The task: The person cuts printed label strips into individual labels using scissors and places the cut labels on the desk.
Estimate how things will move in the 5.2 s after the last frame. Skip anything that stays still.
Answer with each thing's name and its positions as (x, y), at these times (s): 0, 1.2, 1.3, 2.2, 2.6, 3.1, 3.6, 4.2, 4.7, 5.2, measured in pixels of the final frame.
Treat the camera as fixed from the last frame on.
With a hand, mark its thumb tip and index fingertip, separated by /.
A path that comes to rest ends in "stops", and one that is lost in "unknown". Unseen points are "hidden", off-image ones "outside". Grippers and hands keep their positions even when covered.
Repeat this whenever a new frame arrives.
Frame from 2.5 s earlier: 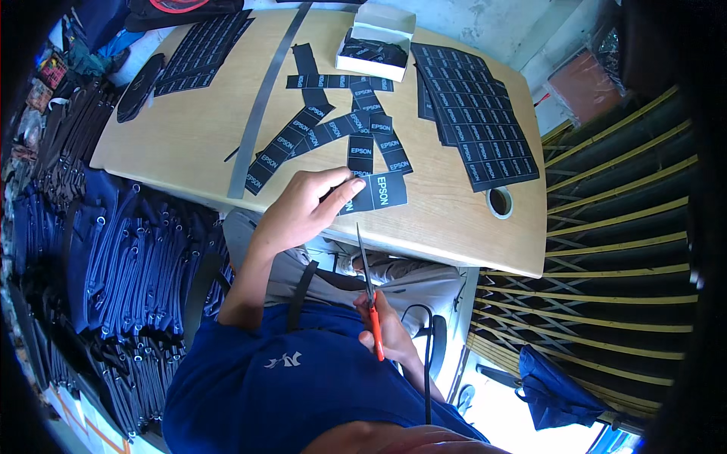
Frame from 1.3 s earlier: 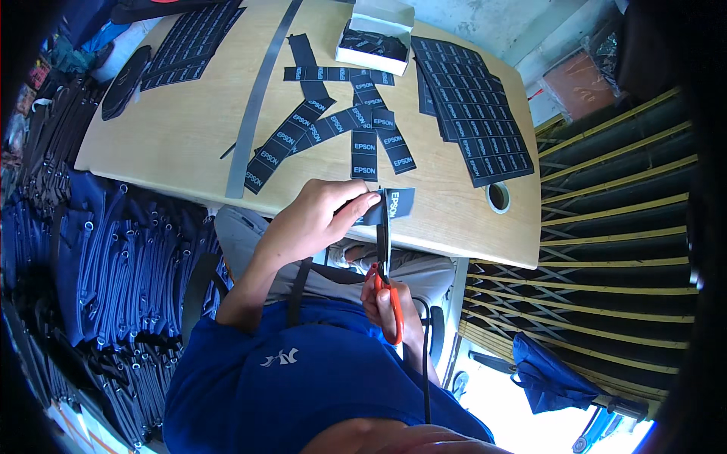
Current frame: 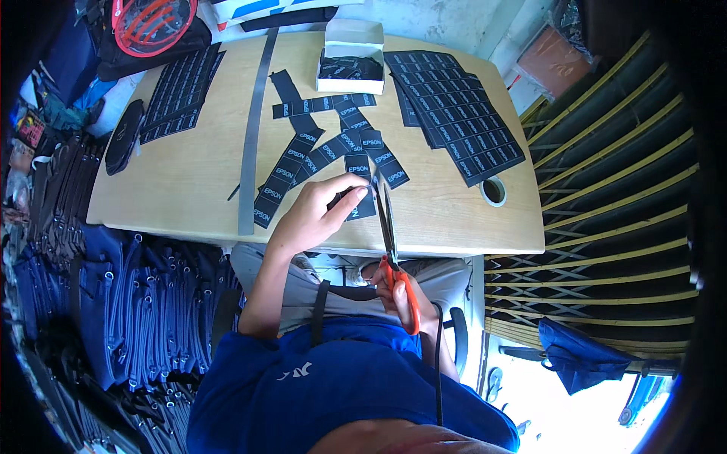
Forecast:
orange-handled scissors: (392, 260) (397, 278) (397, 278) (396, 272) (403, 264) (402, 274) (399, 280) (402, 278) (400, 276) (401, 269)
black EPSON label strip: (359, 201) (364, 229) (364, 229) (364, 224) (370, 205) (366, 209) (364, 216) (366, 231) (367, 227) (367, 220)
left hand: (364, 194)/(364, 190) (376, 228)/(369, 224) (377, 228)/(369, 225) (379, 222)/(375, 216) (375, 206)/(379, 204) (372, 205)/(378, 196) (379, 214)/(386, 191) (388, 240)/(390, 195) (389, 235)/(391, 191) (386, 227)/(392, 184)
right hand: (397, 282)/(374, 287) (408, 296)/(387, 311) (407, 295)/(389, 312) (406, 294)/(381, 307) (420, 283)/(381, 294) (411, 301)/(388, 300) (412, 300)/(388, 310) (422, 289)/(388, 313) (415, 285)/(390, 312) (409, 278)/(392, 307)

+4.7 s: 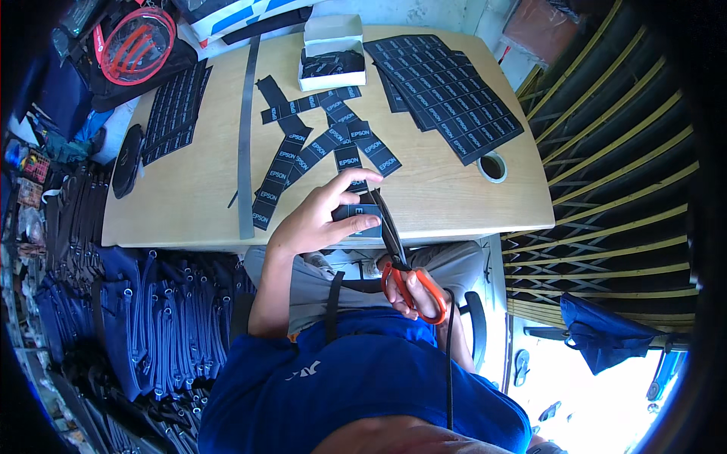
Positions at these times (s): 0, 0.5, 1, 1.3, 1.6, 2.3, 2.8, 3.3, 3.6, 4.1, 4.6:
orange-handled scissors: (401, 263) (403, 256) (429, 229) (425, 235) (425, 244) (411, 245) (411, 245) (387, 277) (386, 273) (387, 270) (387, 267)
black EPSON label strip: (358, 218) (359, 210) (357, 209) (382, 201) (383, 172) (379, 253) (364, 238) (357, 202) (367, 213) stops
left hand: (381, 223)/(379, 179) (378, 215)/(380, 171) (367, 209)/(368, 193) (391, 200)/(394, 191) (393, 168)/(394, 159) (380, 251)/(379, 242) (359, 239)/(356, 240) (349, 202)/(346, 205) (360, 212)/(355, 217) (362, 214)/(357, 219) (363, 206)/(358, 211)
right hand: (416, 271)/(396, 302) (410, 265)/(398, 296) (442, 235)/(409, 262) (437, 241)/(406, 266) (431, 255)/(404, 276) (380, 268)/(382, 261) (387, 266)/(387, 262) (390, 312)/(377, 298) (390, 302)/(374, 294) (389, 295)/(377, 295) (383, 279)/(385, 302)

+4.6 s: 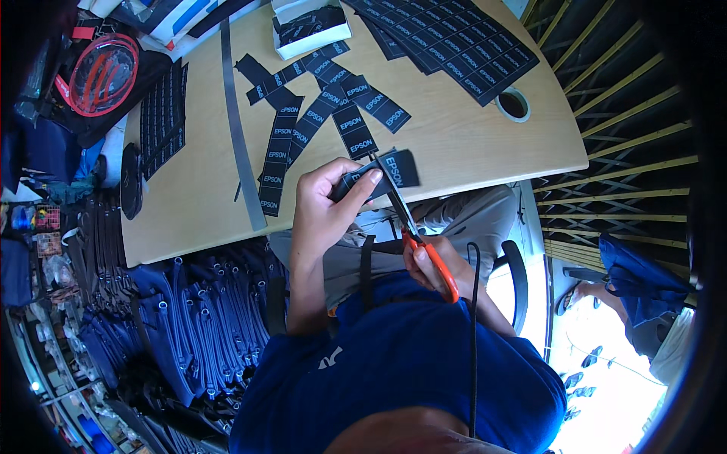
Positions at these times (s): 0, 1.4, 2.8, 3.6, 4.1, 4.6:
orange-handled scissors: (413, 233) (453, 197) (417, 240) (415, 236) stops
black EPSON label strip: (377, 177) (400, 217) (390, 181) stops
left hand: (375, 172)/(371, 178) (390, 222)/(385, 198) (380, 186)/(371, 182) stops
right hand: (411, 248)/(417, 270) (418, 217)/(425, 220) (418, 274)/(403, 263) (416, 271)/(404, 260) (416, 269)/(403, 260) (413, 263)/(403, 260)

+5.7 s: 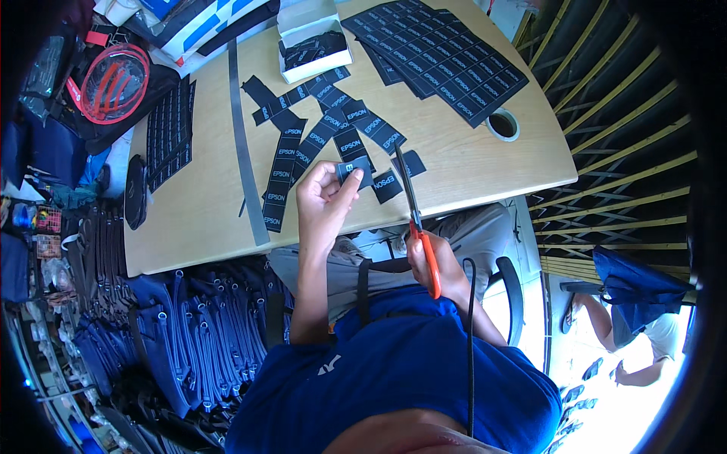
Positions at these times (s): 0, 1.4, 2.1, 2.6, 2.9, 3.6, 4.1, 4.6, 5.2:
orange-handled scissors: (417, 224) (453, 213) (458, 212) (420, 242) (414, 243) (415, 243) (422, 234) (447, 217) (460, 213)
single black EPSON label: (386, 186) (428, 228) (403, 220) (359, 184) (366, 184) (373, 189) (377, 192) (404, 248) (400, 209)
left hand: (361, 174)/(354, 174) (415, 248)/(415, 218) (410, 231)/(406, 220) (365, 190)/(359, 195) (373, 190)/(365, 198) (382, 194)/(372, 205) (385, 199)/(375, 208) (405, 259)/(396, 249) (390, 212)/(387, 209)
right hand: (406, 244)/(413, 259) (420, 235)/(425, 228) (417, 224)/(420, 225) (420, 271)/(403, 265) (419, 279)/(399, 270) (421, 270)/(403, 273) (425, 255)/(413, 273) (410, 242)/(417, 243) (413, 230)/(418, 229)

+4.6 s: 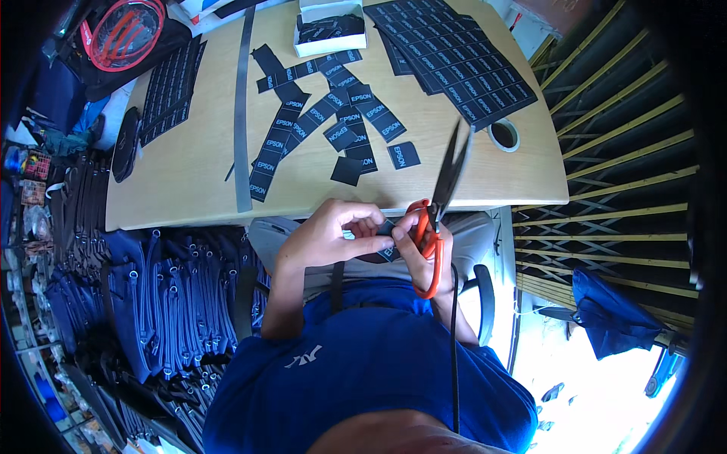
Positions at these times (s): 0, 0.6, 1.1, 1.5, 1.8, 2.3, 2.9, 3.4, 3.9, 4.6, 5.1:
orange-handled scissors: (434, 212) (448, 211) (477, 218) (477, 217) (484, 214) (485, 219) (484, 220) (485, 224) (484, 215) stops
black EPSON label strip: (358, 143) (358, 143) (358, 143) (358, 143) (358, 143) (358, 143) (360, 151) (370, 93) (371, 122) (338, 140) (338, 140)
single black EPSON label: (386, 236) (388, 196) (399, 159) (397, 161) (344, 178) (342, 172) (349, 139) (362, 78) (346, 91) (376, 86) (376, 54)
left hand: (386, 247)/(378, 236) (378, 198)/(375, 195) (408, 168)/(401, 143) (400, 167)/(395, 156) (350, 184)/(342, 171) (350, 177)/(346, 164) (351, 146)/(341, 138) (365, 88)/(354, 81) (353, 106)/(334, 105) (375, 93)/(369, 86) (376, 67)/(368, 55)
right hand: (393, 232)/(400, 233) (398, 220)/(403, 220) (432, 219)/(435, 220) (434, 220)/(437, 221) (444, 216)/(442, 220) (449, 221)/(447, 225) (449, 220)/(447, 225) (450, 225)/(448, 230) (450, 218)/(449, 223) stops

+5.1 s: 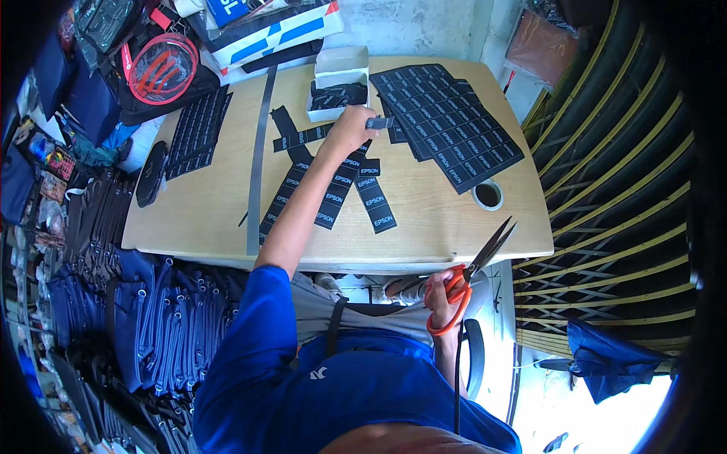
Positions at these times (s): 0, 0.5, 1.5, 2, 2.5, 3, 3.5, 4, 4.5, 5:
orange-handled scissors: (468, 272) (468, 272) (408, 279) (408, 282) (418, 282) (413, 288) (410, 301) (366, 300) (353, 301) (370, 288)
black EPSON label strip: (375, 202) (385, 191) (384, 182) (384, 182) (377, 197) (382, 186) (379, 254) (305, 284) (313, 326) (314, 313)
left hand: (379, 135)/(373, 123) (378, 172)/(372, 149) (370, 195)/(369, 147) (368, 191)/(371, 169) (380, 210)/(385, 184) (386, 193)/(381, 183) (374, 285)/(380, 286) (325, 336)/(337, 292) (319, 324)/(317, 319) (313, 315)/(313, 312)
right hand: (438, 275)/(437, 281) (439, 274)/(438, 281) (377, 285)/(384, 287) (377, 287)/(385, 288) (386, 287)/(396, 285) (382, 293)/(393, 288) (359, 300)/(383, 280) (334, 316)/(337, 294) (325, 323)/(338, 314) (331, 312)/(347, 307)

